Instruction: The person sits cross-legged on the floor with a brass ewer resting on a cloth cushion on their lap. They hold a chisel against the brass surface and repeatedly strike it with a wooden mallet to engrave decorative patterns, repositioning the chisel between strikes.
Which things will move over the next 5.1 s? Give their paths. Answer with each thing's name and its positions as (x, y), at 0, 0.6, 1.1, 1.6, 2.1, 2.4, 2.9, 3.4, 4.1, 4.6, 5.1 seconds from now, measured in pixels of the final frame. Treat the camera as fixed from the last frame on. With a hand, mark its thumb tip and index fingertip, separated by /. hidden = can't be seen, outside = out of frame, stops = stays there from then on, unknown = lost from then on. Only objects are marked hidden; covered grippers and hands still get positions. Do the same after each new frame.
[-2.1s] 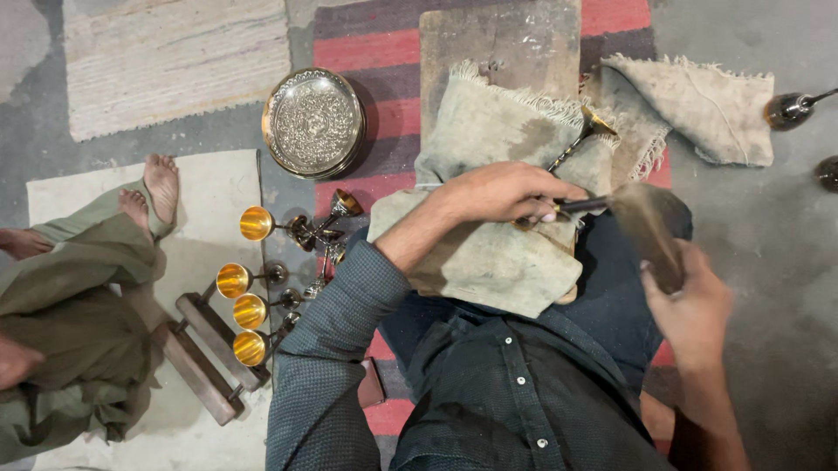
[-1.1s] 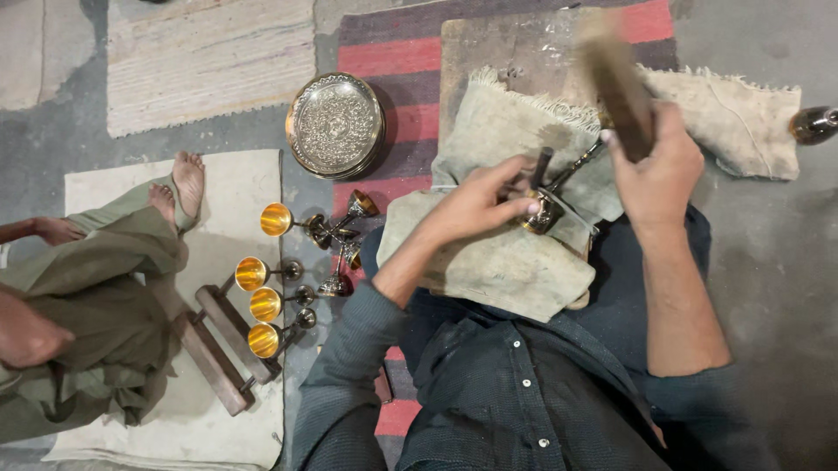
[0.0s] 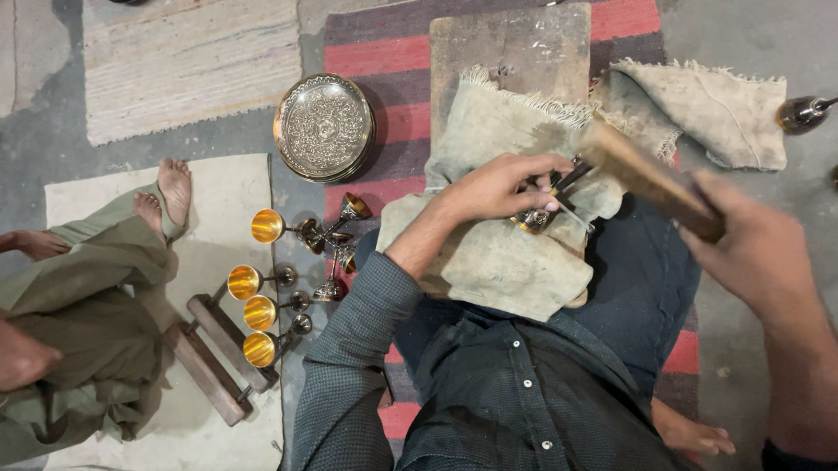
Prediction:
wooden mallet stick: (655, 183) (699, 160) (669, 164) (657, 177) (657, 179) (741, 168) (728, 195) (744, 197) (668, 198) (685, 182) (738, 159)
left hand: (556, 207)/(572, 166) (557, 206)/(574, 166) (556, 200)/(578, 165) (557, 198)/(581, 165) (558, 201)/(579, 167) (557, 199)/(578, 162) (565, 213)/(586, 176) (563, 209)/(586, 173) (560, 203)/(577, 165) stops
right hand: (674, 223)/(711, 181) (674, 214)/(710, 182) (677, 220)/(707, 174) (688, 216)/(711, 177) (682, 217)/(716, 190) (679, 216)/(711, 179) (678, 246)/(720, 211) (659, 244)/(695, 214) (672, 248)/(706, 211) (658, 225)/(689, 188) (659, 210)/(691, 183)

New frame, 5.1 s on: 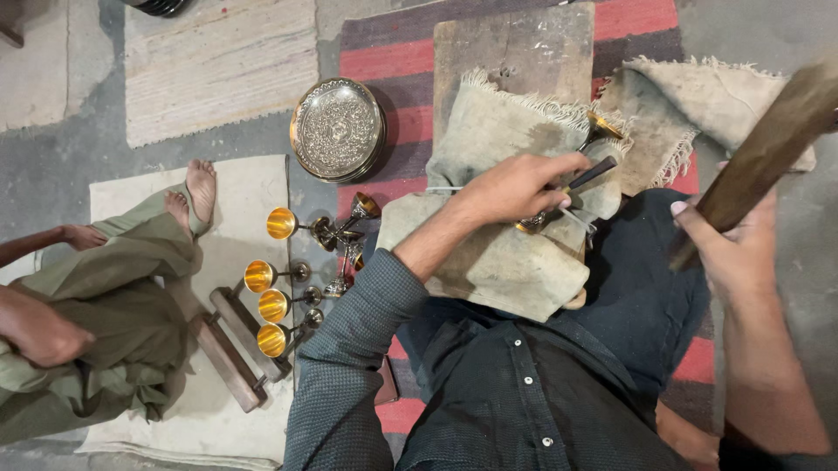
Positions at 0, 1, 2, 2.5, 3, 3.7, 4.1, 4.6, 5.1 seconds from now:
wooden mallet stick: (759, 160) (744, 178) (708, 193) (773, 200) (760, 200) (715, 215) (691, 105) (673, 87) (681, 175)
dark metal chisel: (583, 178) (586, 180) (592, 184) (593, 187) (595, 185) (599, 184) (512, 158) (542, 167) (583, 180)
left hand: (571, 203)/(588, 169) (570, 203)/(592, 168) (574, 205)/(598, 172) (573, 203)/(600, 173) (576, 204)/(603, 173) (576, 202)/(606, 175) (512, 188)/(518, 153) (541, 200)/(547, 164) (569, 207)/(588, 169)
right hand: (673, 212)/(709, 185) (670, 222)/(711, 194) (676, 223)/(702, 212) (686, 223)/(719, 203) (682, 225)/(706, 225) (676, 230)/(705, 220) (623, 158)/(652, 122) (614, 135)/(653, 118) (664, 241)/(699, 184)

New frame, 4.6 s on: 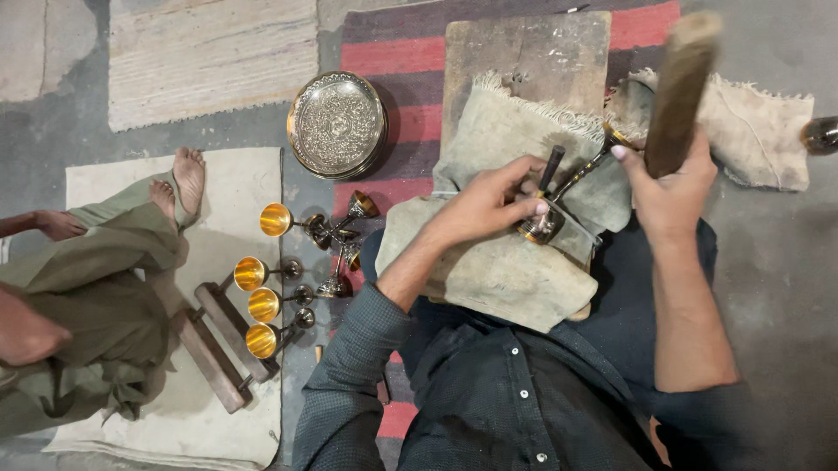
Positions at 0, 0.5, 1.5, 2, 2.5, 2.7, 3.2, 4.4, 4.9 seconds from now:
wooden mallet stick: (680, 102) (681, 189) (719, 201) (700, 227) (701, 211) (674, 215) (685, 221) (725, 228) (797, 234)
dark metal chisel: (547, 175) (587, 191) (592, 187) (576, 198) (581, 204) (580, 206) (584, 208) (589, 211) (593, 211)
left hand: (545, 208)/(552, 172) (572, 217)/(593, 179) (573, 209)/(595, 178) (561, 227)/(575, 186) (565, 228)/(585, 192) (565, 226)/(586, 191) (567, 228)/(589, 195) (569, 229)/(594, 196) (569, 227)/(600, 196)
right hand: (619, 147)/(657, 132) (661, 254)/(698, 199) (676, 242)/(704, 204) (700, 273)/(735, 231) (695, 253)/(737, 217) (688, 253)/(721, 221) (698, 256)/(734, 231) (694, 261)/(730, 246) (695, 269)/(730, 261)

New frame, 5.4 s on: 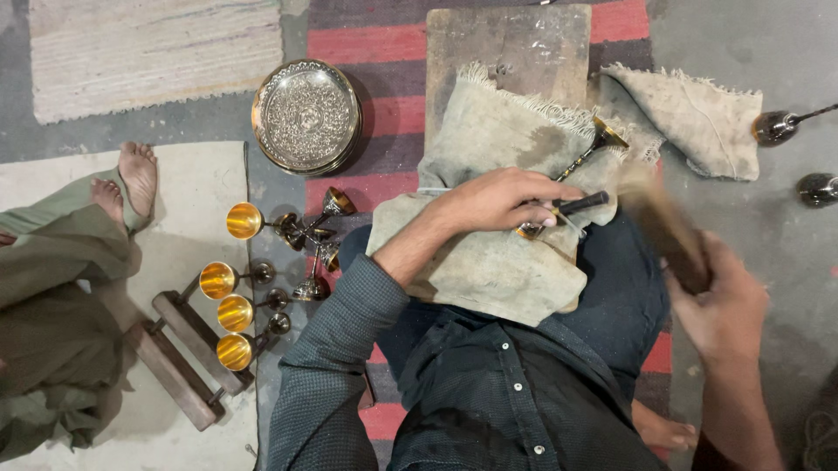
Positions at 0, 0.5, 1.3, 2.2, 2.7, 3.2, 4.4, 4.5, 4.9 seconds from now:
wooden mallet stick: (668, 233) (734, 241) (749, 263) (714, 334) (779, 289) outside (728, 252) (728, 262) (668, 255)
dark metal chisel: (576, 205) (576, 209) (575, 209) (488, 199) (482, 206) (484, 190) (431, 201) (447, 198) (508, 185)
left hand: (554, 221)/(586, 192) (552, 224)/(582, 197) (553, 222)/(582, 199) (472, 211)/(472, 198) (465, 216)/(466, 202) (465, 203)/(464, 192) (449, 228)/(444, 209) (466, 231)/(462, 204) (515, 218)/(514, 185)
right hand: (665, 267)/(701, 242) (661, 276)/(691, 254) (668, 276)/(702, 259) (681, 323)/(680, 338) (667, 329)/(673, 340) (713, 297)/(724, 302) (682, 304)/(703, 290) (685, 316)/(697, 300) (639, 300)/(650, 284)

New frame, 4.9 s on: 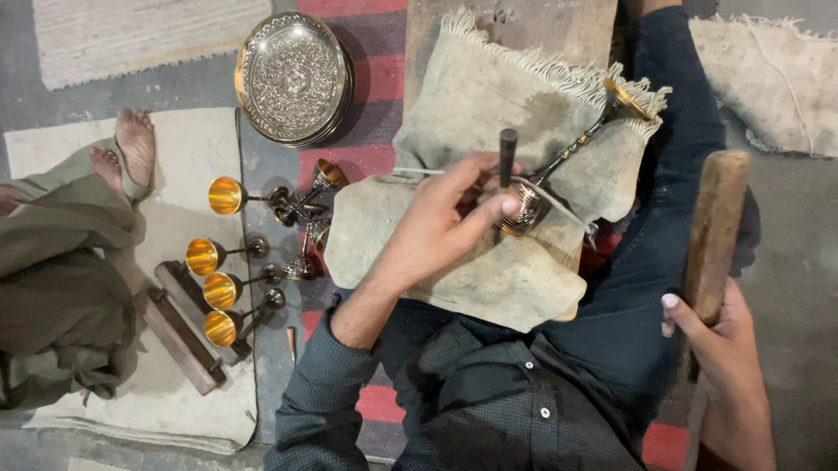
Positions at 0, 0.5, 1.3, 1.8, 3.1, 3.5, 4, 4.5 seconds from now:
wooden mallet stick: (712, 249) (750, 221) hidden hidden (742, 232) (731, 239) (732, 227) (732, 210)
dark metal chisel: (507, 165) (548, 184) (556, 216) (556, 211) (580, 211) (577, 217) (590, 212) (555, 180)
left hand: (512, 205)/(516, 164) (547, 215)/(547, 167) (546, 235)/(557, 198) (550, 233)/(562, 193) (559, 237)/(587, 187) (560, 238)/(589, 193) (560, 238)/(592, 195) (539, 217)/(566, 169)
right hand: (669, 299)/(686, 281) (677, 291)/(703, 275) (747, 270)/(765, 250) (746, 260)/(747, 263) (770, 273)/(790, 293) (762, 262)/(768, 278) (772, 281)/(788, 271) (737, 273)/(775, 230)

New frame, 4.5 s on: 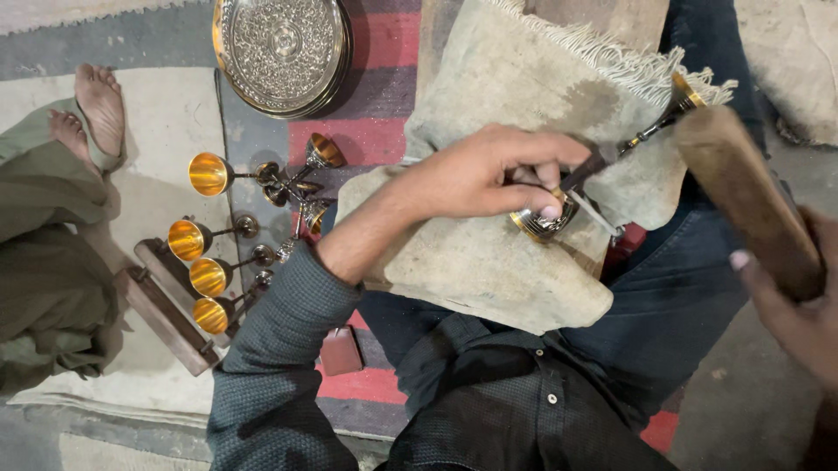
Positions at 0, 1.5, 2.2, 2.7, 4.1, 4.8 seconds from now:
wooden mallet stick: (750, 203) (782, 49) (737, 95) (668, 198) (792, 308) (799, 278)
dark metal chisel: (580, 174) (603, 33) (594, 17) (535, 190) (594, 201) (603, 200)
long-stemmed engraved brass goblet: (601, 164) (585, 151) (578, 160) (579, 163) (595, 153) (595, 153)
left hand: (559, 214)/(594, 162) (580, 43)/(596, 17) (569, 36)/outside (541, 224)/(540, 165) (567, 226)/(609, 181) (572, 222)/(615, 180)
right hand: (747, 268)/(793, 226) (673, 109)/(738, 79) (666, 162)/(736, 104) (595, 254)/(623, 226) (720, 285)/(776, 261) (720, 266)/(755, 264)

